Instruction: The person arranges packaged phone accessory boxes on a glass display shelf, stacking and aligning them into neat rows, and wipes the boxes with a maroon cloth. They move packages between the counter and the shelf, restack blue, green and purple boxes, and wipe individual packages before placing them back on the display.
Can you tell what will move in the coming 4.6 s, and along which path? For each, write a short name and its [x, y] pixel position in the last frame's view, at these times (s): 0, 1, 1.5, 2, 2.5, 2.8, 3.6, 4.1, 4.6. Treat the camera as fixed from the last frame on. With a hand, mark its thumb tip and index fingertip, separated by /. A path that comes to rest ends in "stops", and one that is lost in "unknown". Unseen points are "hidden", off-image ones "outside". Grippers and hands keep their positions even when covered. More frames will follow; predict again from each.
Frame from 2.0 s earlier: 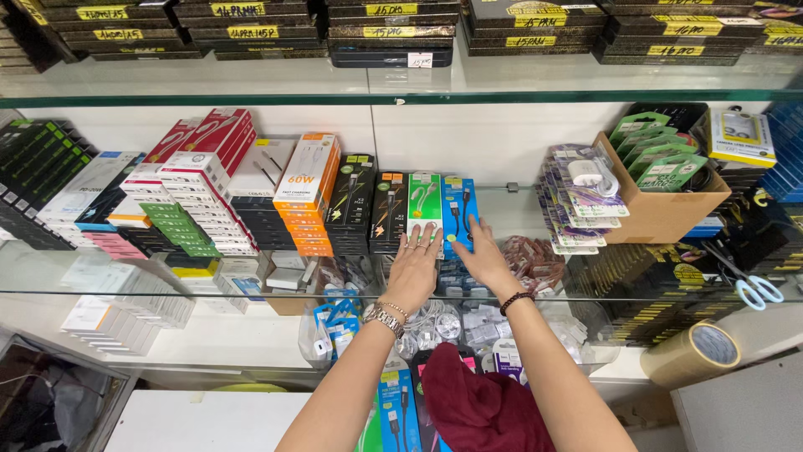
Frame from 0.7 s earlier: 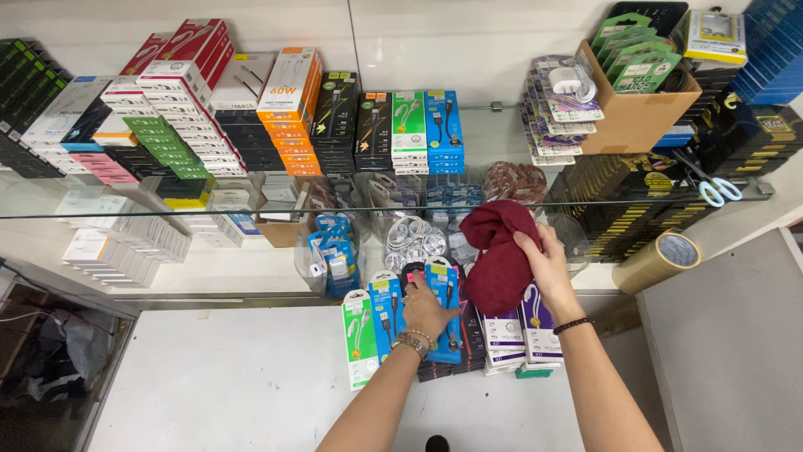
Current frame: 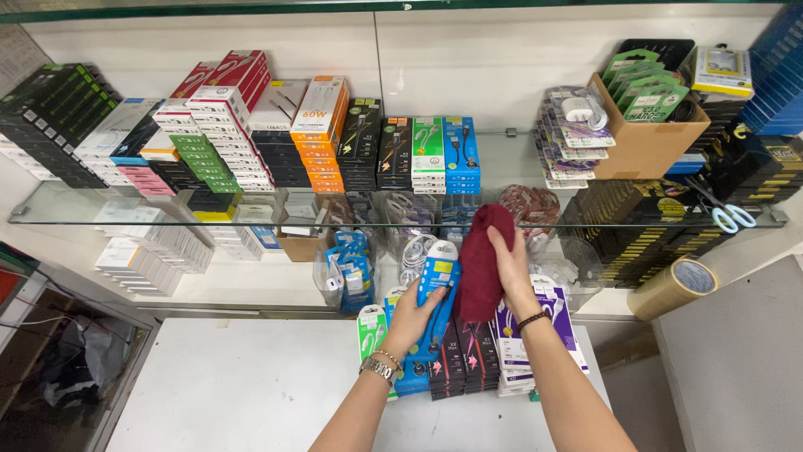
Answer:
maroon cloth: [483, 261] [436, 305] [454, 298] [470, 335] [470, 335] [470, 335] [476, 329] [406, 295] [423, 273]
blue cable box: [434, 299] [386, 250] [358, 261] [443, 202] [458, 153] [459, 147] [462, 137] stops
blue cable box: [409, 374] [409, 374] [409, 374] [409, 374] [409, 374] [409, 374] [408, 343] [388, 310] [404, 287]
left hand: [446, 292]/[442, 281] [373, 229]/[377, 225] [327, 251]/[335, 246] [429, 189]/[409, 174] [437, 198]/[440, 168] [438, 194]/[440, 157] [406, 327]/[383, 324] [372, 266]/[403, 264] [410, 300]/[409, 274]
right hand: [477, 233]/[485, 223] [432, 287]/[446, 271] [440, 287]/[456, 258] [459, 238]/[468, 204] [454, 179]/[481, 155] [455, 170]/[486, 146] [472, 330]/[458, 287] [401, 287]/[420, 258] [417, 253]/[421, 234]

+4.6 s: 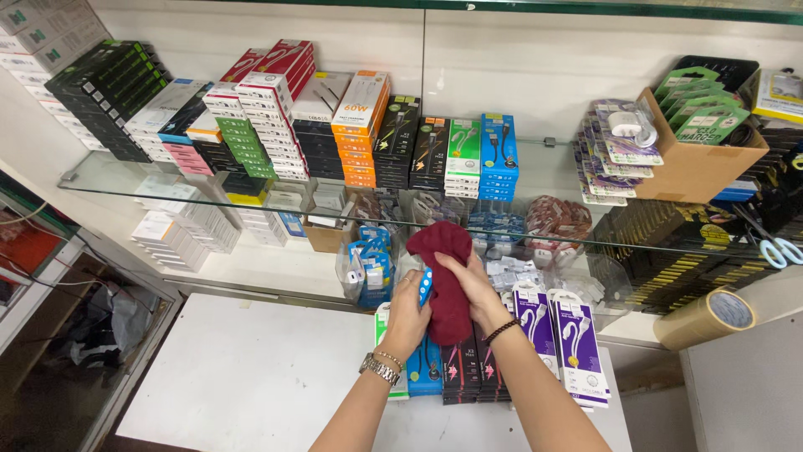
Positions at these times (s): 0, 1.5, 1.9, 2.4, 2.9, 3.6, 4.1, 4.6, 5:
maroon cloth: [444, 276] [429, 303] [469, 349] [477, 355] [477, 355] [479, 364] [481, 328] [413, 293] [422, 269]
blue cable box: [424, 288] [392, 246] [394, 255] [499, 161] [493, 148] [501, 135] stops
green and white cable box: [386, 339] [386, 339] [386, 339] [386, 339] [386, 339] [386, 339] [390, 355] [408, 336] [406, 289]
left hand: [428, 302]/[428, 275] [377, 221]/[399, 222] [354, 224]/[372, 230] [465, 153]/[449, 143] [478, 174]/[468, 155] [410, 239]/[415, 242] [396, 343]/[372, 340] [381, 265]/[415, 267] [418, 290]/[409, 265]
right hand: [440, 255]/[445, 237] [426, 283]/[438, 252] [468, 327]/[475, 299] [508, 180]/[519, 161] [495, 175]/[514, 159] [461, 347]/[463, 288] [489, 309]/[502, 272] [405, 303]/[411, 268] [430, 254]/[437, 228]

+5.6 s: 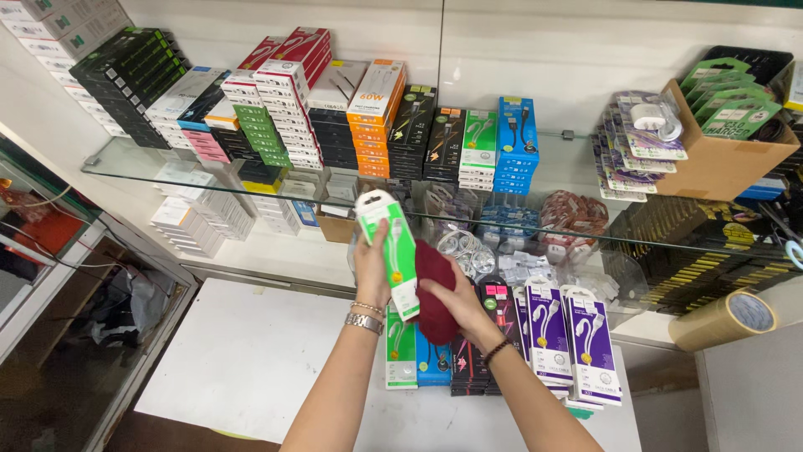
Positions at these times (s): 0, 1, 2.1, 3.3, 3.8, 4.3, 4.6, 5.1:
maroon cloth: [434, 291] [478, 327] [478, 327] [412, 296] [461, 262] [462, 252] [460, 291] [472, 304]
green and white cable box: [390, 255] [442, 210] [482, 127] stops
green and white cable box: [400, 352] [400, 352] [400, 352] [413, 251] [435, 278] [436, 277] [374, 248] [400, 261]
left hand: [382, 224]/[387, 222] [438, 189]/[428, 178] [464, 193]/[461, 160] [388, 261]/[403, 250] [441, 283]/[431, 259] [431, 247]/[424, 234] [353, 230]/[353, 229] [373, 243]/[384, 238]
right hand: [427, 279]/[436, 251] [464, 253]/[466, 227] [506, 218]/[510, 215] [414, 324]/[415, 277] [458, 235]/[462, 219] [453, 237]/[454, 219] [452, 269]/[456, 254] [469, 293]/[478, 274]

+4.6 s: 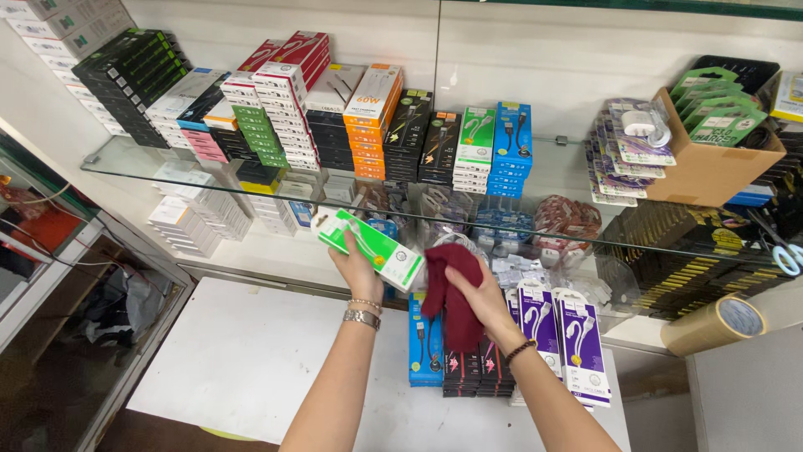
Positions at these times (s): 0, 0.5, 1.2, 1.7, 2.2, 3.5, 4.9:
maroon cloth: [453, 294] [466, 306] [476, 328] [476, 328] [476, 328] [428, 292] [465, 309]
green and white cable box: [369, 250] [394, 264] [467, 156] [476, 136] [477, 126] stops
blue cable box: [424, 344] [424, 344] [424, 344] [424, 344] [424, 344] [418, 304] [410, 251]
left hand: [348, 232]/[349, 232] [369, 245]/[380, 241] [460, 187]/[455, 160] [470, 187]/[472, 163] [471, 183]/[472, 161] [398, 258]/[435, 264] [400, 219]/[406, 220]
right hand: [446, 272]/[450, 257] [463, 296]/[472, 277] [481, 191]/[486, 189] [525, 176]/[548, 164] [515, 172]/[532, 159] [415, 318]/[423, 279] [452, 292]/[460, 270]

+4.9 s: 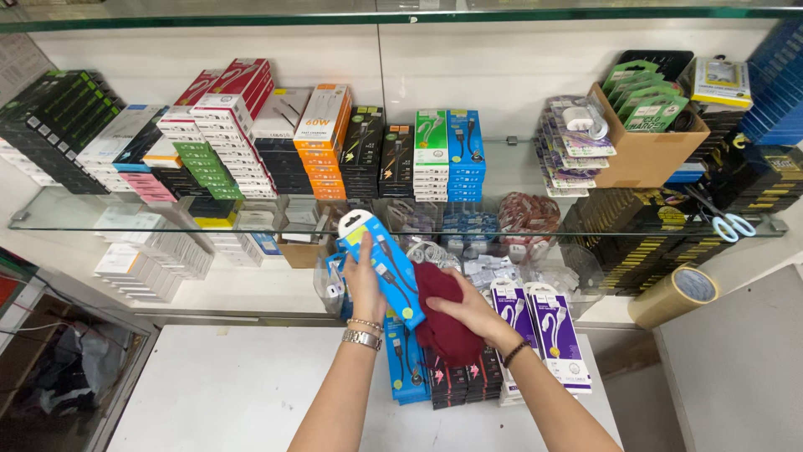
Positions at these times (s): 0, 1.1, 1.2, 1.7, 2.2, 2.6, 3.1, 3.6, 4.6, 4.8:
maroon cloth: [445, 316] [454, 337] [454, 337] [460, 352] [446, 321] [444, 264] [442, 266] [453, 249] [408, 282] [451, 319]
blue cable box: [383, 267] [464, 145] [464, 143] [467, 130] stops
blue cable box: [406, 362] [406, 362] [406, 362] [406, 362] [398, 314] [414, 317] [406, 309] [403, 303] [364, 261] [377, 268]
left hand: [368, 236]/[374, 235] [441, 196]/[442, 168] [442, 194]/[443, 166] [388, 270]/[384, 267] [397, 303]/[392, 303] [421, 286]/[424, 287] [420, 290]/[414, 279] [416, 281]/[410, 272] [356, 246]/[370, 243] [349, 248]/[351, 246]
right hand: [430, 302]/[435, 277] [454, 181]/[472, 154] [453, 178]/[471, 150] [437, 348]/[444, 287] [441, 329]/[444, 290] [438, 251]/[448, 239] [436, 254]/[443, 237] [456, 235]/[455, 227] [403, 293]/[414, 268] [446, 320]/[454, 302]

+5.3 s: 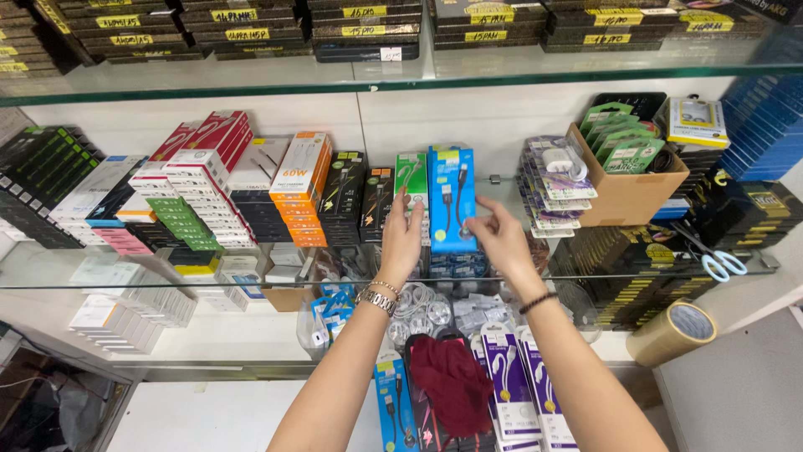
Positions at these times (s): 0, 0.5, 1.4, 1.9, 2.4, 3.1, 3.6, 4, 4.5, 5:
maroon cloth: [449, 383] [449, 383] [444, 380] [389, 363] [394, 305] [415, 339] [452, 384] stops
blue cable box: [452, 200] [446, 173] [450, 161] [450, 161] [450, 161] [450, 161] [450, 161] hidden hidden hidden
blue cable box: [395, 402] [395, 402] [400, 405] [383, 349] [376, 346] [324, 309] [373, 305] [443, 203] [450, 167] [447, 162]
left hand: [420, 202]/[401, 186] [434, 199]/[423, 186] [406, 395]/[379, 394] [368, 340]/[392, 333] [393, 343]/[381, 329] [305, 293]/[310, 285] [353, 287]/[351, 280] [412, 197]/[398, 185] [435, 186]/[422, 171] [424, 201]/[407, 179]
right hand: [469, 223]/[474, 199] [452, 193]/[465, 178] [446, 409]/[440, 354] [383, 395]/[379, 356] [391, 299]/[399, 272] [407, 331]/[409, 305] [442, 354]/[454, 316] [457, 232]/[466, 204] [460, 189]/[473, 173] [466, 217]/[478, 201]

